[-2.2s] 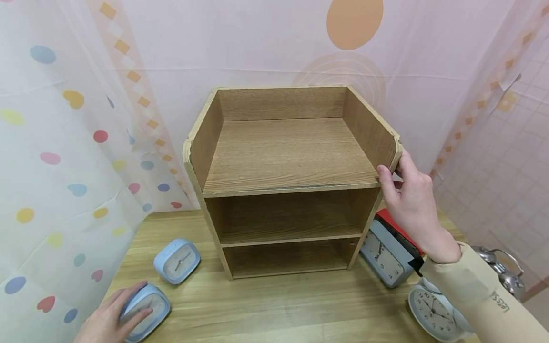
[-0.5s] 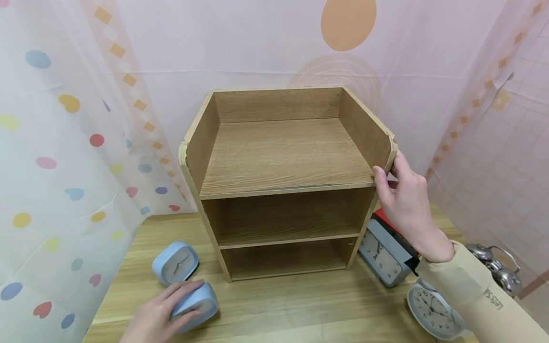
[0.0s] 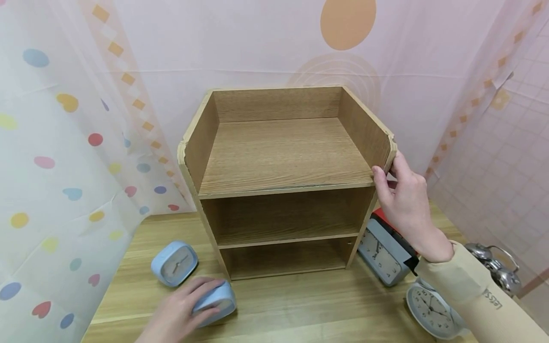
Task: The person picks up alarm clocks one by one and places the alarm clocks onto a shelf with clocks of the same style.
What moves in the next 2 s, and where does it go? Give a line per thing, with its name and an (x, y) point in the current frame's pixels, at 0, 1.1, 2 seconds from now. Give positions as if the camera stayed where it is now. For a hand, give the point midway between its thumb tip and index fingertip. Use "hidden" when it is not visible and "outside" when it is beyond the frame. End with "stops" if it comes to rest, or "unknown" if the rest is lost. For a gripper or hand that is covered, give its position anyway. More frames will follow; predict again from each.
light blue square alarm clock: (212, 302) (245, 297) (255, 279)
left hand: (213, 294) (249, 292) (257, 275)

